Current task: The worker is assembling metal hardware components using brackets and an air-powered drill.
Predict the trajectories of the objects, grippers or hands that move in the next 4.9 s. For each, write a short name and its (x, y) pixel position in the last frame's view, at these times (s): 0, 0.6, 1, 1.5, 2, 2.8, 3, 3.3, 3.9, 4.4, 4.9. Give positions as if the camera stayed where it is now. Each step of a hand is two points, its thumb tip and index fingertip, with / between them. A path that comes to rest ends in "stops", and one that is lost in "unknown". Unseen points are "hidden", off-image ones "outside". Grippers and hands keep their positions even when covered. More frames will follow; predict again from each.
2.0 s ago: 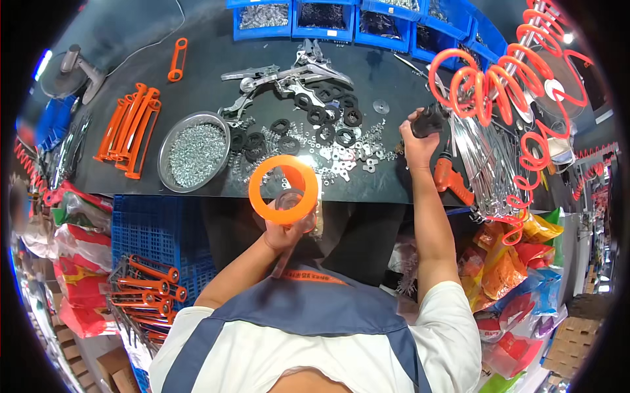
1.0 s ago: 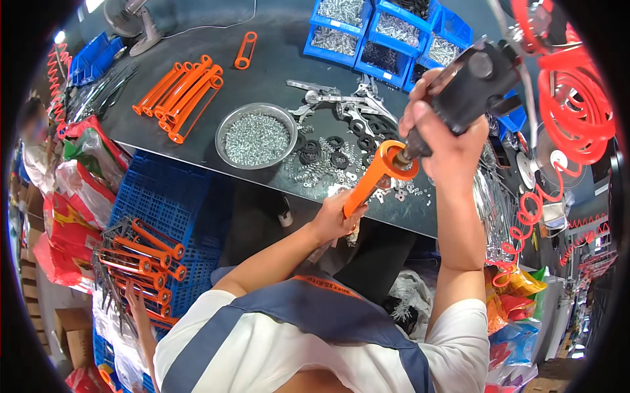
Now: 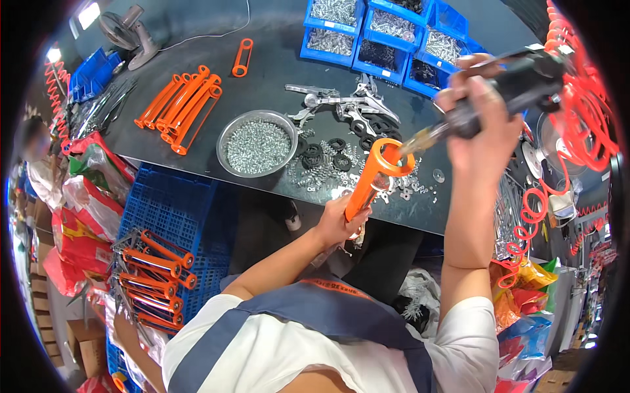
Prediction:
assembled orange caulking gun: (368, 185) (267, 191) (250, 181) (203, 201) hidden hidden hidden hidden hidden hidden hidden
black pneumatic screwdriver: (497, 96) (463, 167) stops
gray metal handle with spread trigger: hidden hidden hidden hidden hidden (357, 109) (334, 105) (330, 106) (333, 101) hidden hidden
left hand: (365, 209)/(366, 205) (280, 184)/(292, 178) (261, 168)/(273, 160) (213, 227)/(205, 208) (124, 263)/(124, 255) (324, 106)/(337, 99) (296, 107)/(309, 95) (290, 94)/(303, 84) (367, 139)/(378, 129) (378, 163)/(394, 151) (355, 247)/(369, 247)
right hand: (469, 86)/(470, 64) (447, 186)/(473, 180) (351, 206)/(324, 199) (330, 222)/(324, 210) (343, 226)/(335, 223) (422, 283)/(420, 279) (425, 272)/(422, 269) (414, 265)/(411, 262) (405, 262)/(404, 258) (412, 299)/(409, 298) (403, 317)/(401, 313)

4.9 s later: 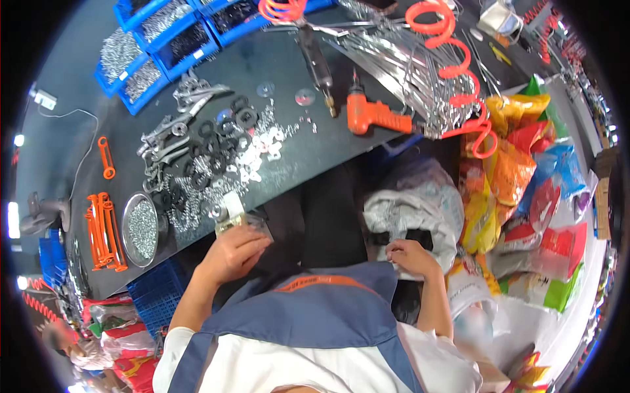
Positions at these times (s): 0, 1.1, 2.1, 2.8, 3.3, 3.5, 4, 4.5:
left hand: (260, 249)/(268, 242) (259, 250)/(266, 245) (334, 263)/(341, 261) (356, 256)/(359, 253) (359, 254)/(361, 253) (359, 254)/(360, 252) (362, 258)/(363, 254) (363, 257)/(364, 254)
right hand: (391, 257)/(389, 252) (491, 269)/(486, 270) (445, 251)/(444, 244) (413, 138)/(408, 130) (410, 117)/(404, 108) (412, 118)/(408, 108) (428, 134)/(425, 124) (442, 148)/(440, 138)

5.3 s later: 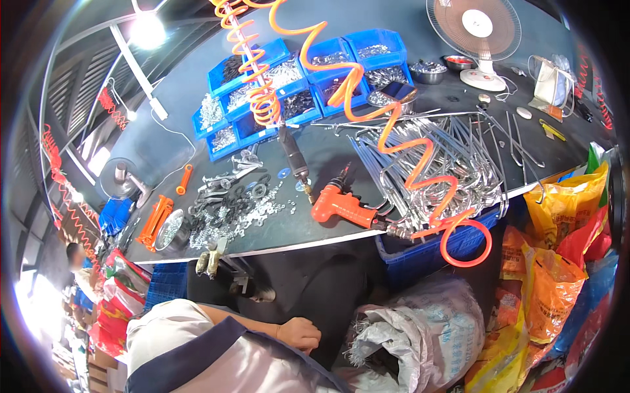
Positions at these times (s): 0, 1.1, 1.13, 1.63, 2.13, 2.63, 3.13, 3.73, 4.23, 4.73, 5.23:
gray metal caulking gun handle: hidden (241, 165) (241, 165) (241, 165) (241, 165) (240, 165) (157, 236) (165, 268) (167, 260) (162, 237) (168, 240)
handful of shiny metal discs: hidden hidden hidden (246, 181) (245, 197) stops
left hand: (311, 351)/(310, 346) (297, 348)/(293, 345) (290, 347)/(286, 344) (205, 309)/(207, 308) (211, 305)/(211, 304) (209, 304)/(210, 303) (181, 267)/(163, 240) (184, 272)/(184, 253) (187, 256)/(192, 246) (190, 252)/(185, 242) (192, 256)/(190, 248)

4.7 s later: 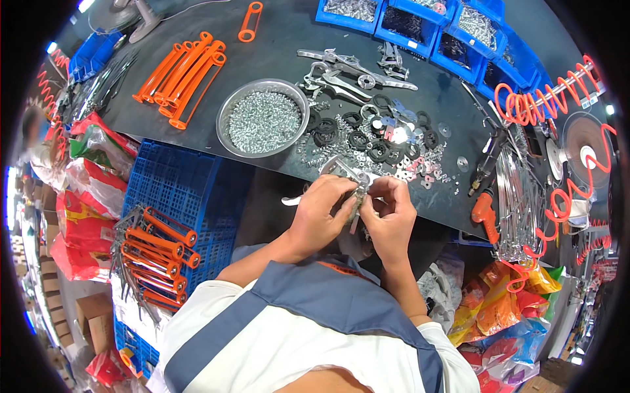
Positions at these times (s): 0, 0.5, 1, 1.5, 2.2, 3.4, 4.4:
gray metal caulking gun handle: (333, 177) (330, 178) (328, 179) (303, 212) (318, 210) (308, 198) (298, 182)
left hand: (353, 200)/(354, 185) (346, 202)/(343, 186) (347, 203)/(342, 185) (311, 187)/(312, 176) (324, 174)/(326, 165) (307, 178)/(315, 155) (322, 178)/(310, 142)
right hand: (365, 197)/(374, 186) (356, 201)/(362, 193) (354, 198)/(356, 194) (396, 124)/(394, 118) (376, 176)/(378, 171) (504, 209)/(508, 210) (394, 223)/(378, 201)

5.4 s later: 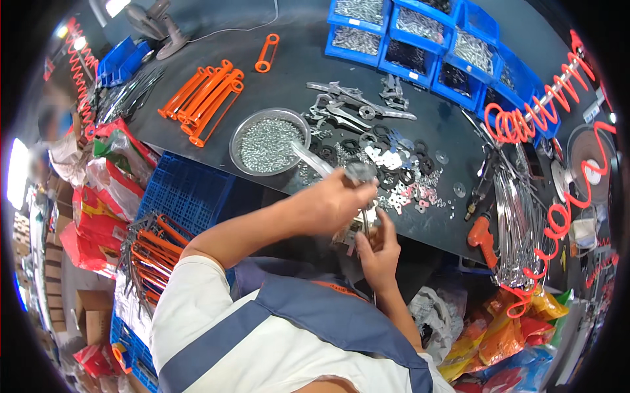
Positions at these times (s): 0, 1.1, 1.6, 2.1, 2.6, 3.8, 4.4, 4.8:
gray metal caulking gun handle: (340, 177) (326, 215) (362, 223) (359, 223) (359, 236) (358, 248) (360, 257) (317, 250)
steel plunger rod: (367, 231) (363, 262) (382, 267) (382, 268) (381, 272) (375, 281) (372, 284) (351, 270)
left hand: (351, 214)/(374, 187) (345, 227)/(359, 220) (384, 235)/(387, 231) (379, 242)/(382, 222) (374, 255)/(371, 246) (375, 260)/(372, 256) (377, 266)/(398, 247) (343, 242)/(360, 220)
right hand: (360, 234)/(375, 210) (418, 209)/(422, 202) (405, 232)/(409, 228) (393, 236)/(395, 231) (387, 245)/(388, 241) (393, 221)/(396, 205) (400, 247)/(386, 236) (400, 218)/(402, 212)

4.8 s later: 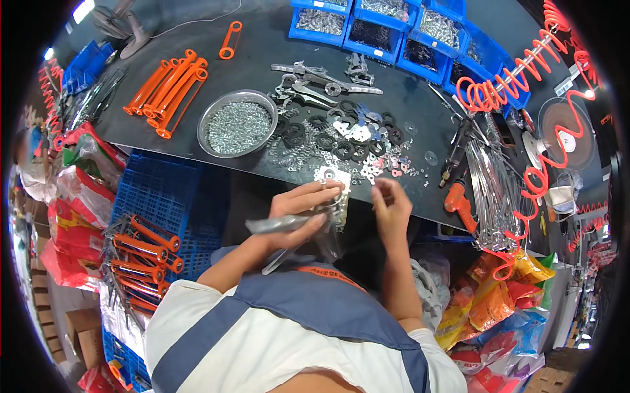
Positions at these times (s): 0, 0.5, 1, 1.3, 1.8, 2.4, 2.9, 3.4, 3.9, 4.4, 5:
gray metal caulking gun handle: (295, 226) (323, 232) (321, 232) (321, 233) (320, 237) (316, 230) (315, 236) stops
orange caulking gun frame: (181, 103) (181, 103) (181, 103) (181, 103) (181, 103) (181, 103) (183, 106) (189, 116) (307, 140) (327, 169) (341, 175)
black plastic ring: hidden (357, 147) (336, 200) (332, 206) (328, 209) (328, 207) (328, 207) (328, 207) (328, 207) (328, 207) hidden
round metal disc: (430, 158) (430, 158) (430, 158) (430, 158) (430, 158) hidden hidden (406, 159) (365, 211) (353, 211) (338, 206)
left hand: (320, 215)/(336, 191) (340, 232)/(338, 207) (320, 222)/(323, 202) (326, 216)/(327, 203) (329, 224)/(324, 209) (321, 217)/(314, 190) (187, 119)/(181, 116) (191, 143)/(205, 120) (321, 209)/(327, 157) (323, 225)/(328, 191) (324, 228)/(325, 213)
right hand: (375, 189)/(376, 184) (358, 148)/(358, 143) (349, 205)/(347, 210) (339, 217)/(344, 230) (339, 211)/(351, 220) (417, 132)/(422, 130) (424, 163)/(431, 155) (414, 153)/(409, 151) (374, 203)/(363, 205) (359, 208)/(350, 212) (335, 206)/(346, 213)

